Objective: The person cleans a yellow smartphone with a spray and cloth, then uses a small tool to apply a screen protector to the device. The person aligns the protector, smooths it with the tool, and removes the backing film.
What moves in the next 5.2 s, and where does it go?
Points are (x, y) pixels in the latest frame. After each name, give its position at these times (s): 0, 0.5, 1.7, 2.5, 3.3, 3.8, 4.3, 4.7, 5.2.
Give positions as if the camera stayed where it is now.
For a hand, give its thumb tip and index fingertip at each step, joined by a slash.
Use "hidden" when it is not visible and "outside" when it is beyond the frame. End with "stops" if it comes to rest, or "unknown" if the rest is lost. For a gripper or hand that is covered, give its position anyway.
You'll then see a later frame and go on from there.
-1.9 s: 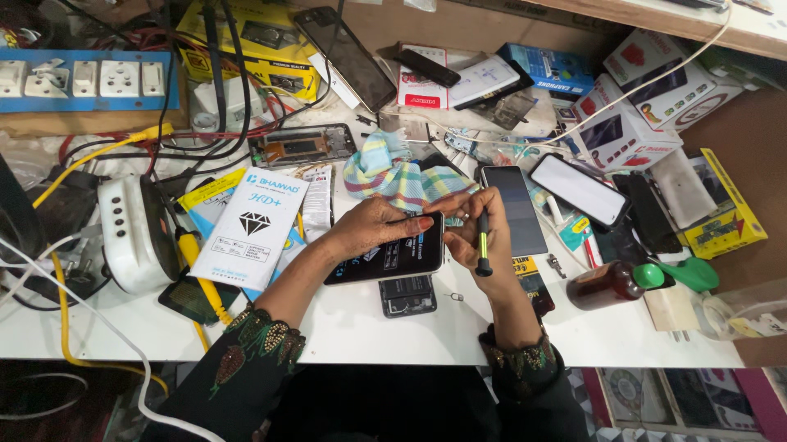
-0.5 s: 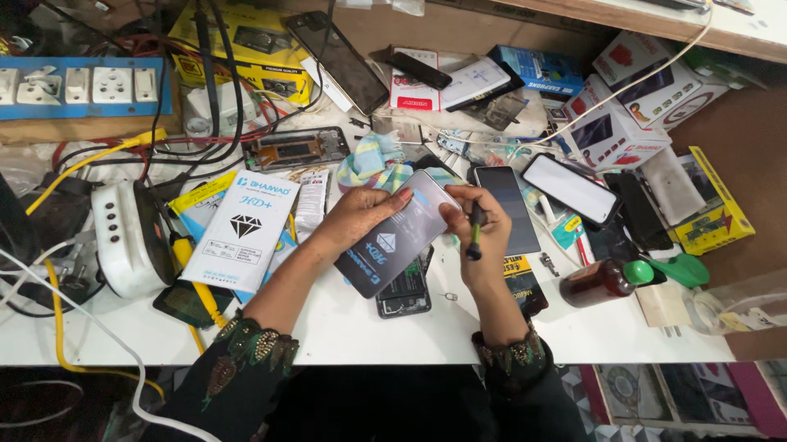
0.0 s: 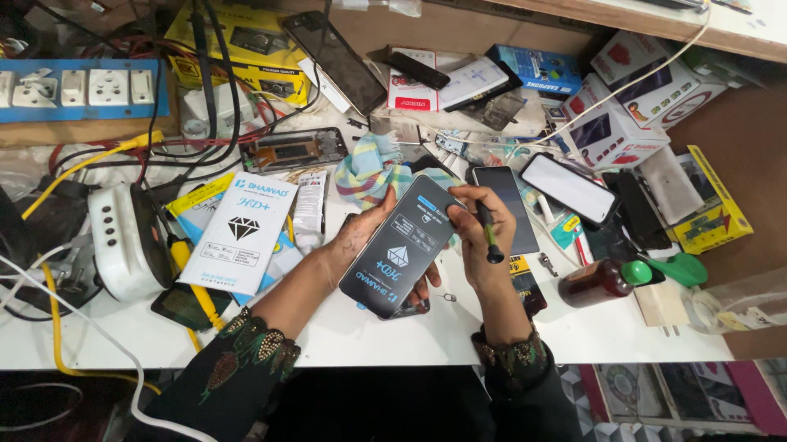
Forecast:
yellow smartphone with screen protector: (402, 247) (411, 253) (416, 259) (417, 264) (417, 267) (417, 265) (417, 263) (422, 270) (424, 274)
black and green screwdriver: (488, 231) (505, 242) (498, 242) (496, 239) (501, 244) (507, 247) (520, 220) (535, 227) (547, 241)
left hand: (389, 183)/(445, 243) (396, 196)/(452, 259) (405, 202)/(454, 261) (408, 203)/(456, 267) (412, 201)/(453, 274) (408, 202)/(455, 268) (403, 204)/(458, 272) (414, 208)/(456, 280) (419, 214)/(466, 284)
right hand: (453, 209)/(452, 193) (483, 208)/(477, 206) (476, 203)/(473, 206) (478, 201)/(466, 208) (486, 204)/(465, 212) (501, 205)/(478, 200) (498, 195)/(495, 174) (514, 202)/(494, 209) (529, 211)/(495, 224)

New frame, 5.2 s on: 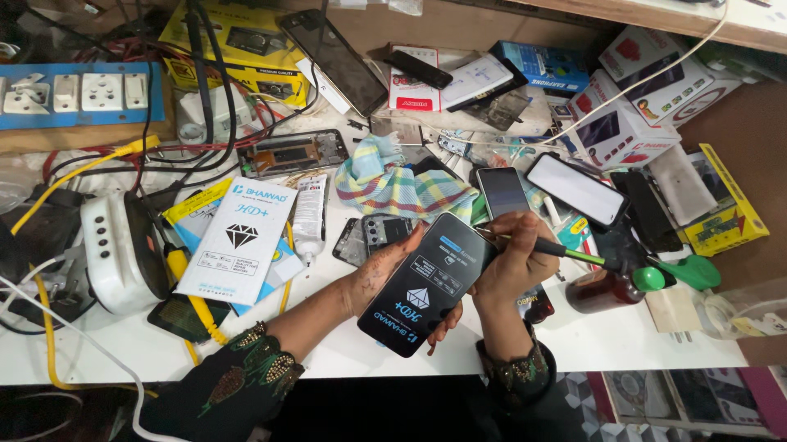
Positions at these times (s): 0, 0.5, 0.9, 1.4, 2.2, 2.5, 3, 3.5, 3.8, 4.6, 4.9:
yellow smartphone with screen protector: (425, 284) (425, 285) (424, 285) (423, 284) (423, 284) (422, 285) (422, 285) (423, 286) (424, 283) (417, 286) (408, 241)
black and green screwdriver: (553, 249) (553, 251) (551, 253) (548, 252) (548, 255) (546, 256) (546, 256) (547, 258) (566, 258) (558, 244) (543, 268)
left hand: (421, 221)/(470, 294) (418, 220)/(468, 294) (420, 218)/(471, 294) (420, 219)/(468, 293) (419, 218)/(468, 293) (419, 220)/(466, 293) (420, 219)/(467, 294) (420, 219)/(469, 295) (416, 221)/(470, 294) (401, 223)/(464, 301) (381, 185)/(450, 231)
right hand: (534, 219)/(499, 231) (532, 222)/(499, 232) (531, 222)/(496, 233) (528, 220)/(494, 235) (528, 224)/(493, 238) (527, 225)/(492, 238) (525, 224)/(493, 239) (524, 225)/(494, 239) (565, 233)/(517, 227) (546, 211)/(512, 217) (516, 219)/(522, 209)

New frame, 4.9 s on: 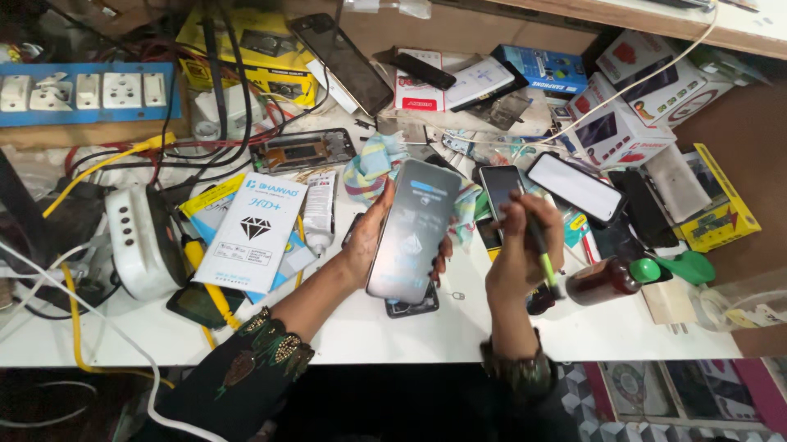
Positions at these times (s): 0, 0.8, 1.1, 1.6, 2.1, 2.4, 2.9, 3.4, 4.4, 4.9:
yellow smartphone with screen protector: (413, 231) (407, 222) (413, 226) (437, 200) (450, 200) (448, 199) (453, 198) (456, 204) (397, 214) (399, 228)
black and green screwdriver: (541, 252) (433, 335) (458, 296) (449, 278) stops
left hand: (388, 178)/(453, 221) (377, 174)/(440, 205) (392, 176)/(441, 211) (464, 194)/(440, 197) (485, 219)/(434, 182) (477, 219)/(431, 178) (484, 219)/(435, 176) (484, 231)/(439, 180) (373, 162)/(432, 195) (378, 175)/(443, 206)
right hand: (515, 209)/(522, 200) (433, 290)/(431, 276) (470, 278)/(455, 249) (517, 271)/(559, 227) (370, 338)/(355, 276) (408, 340)/(405, 276) (357, 324)/(342, 295) (350, 318)/(346, 305) (608, 369)/(608, 359) (635, 386)/(656, 367)

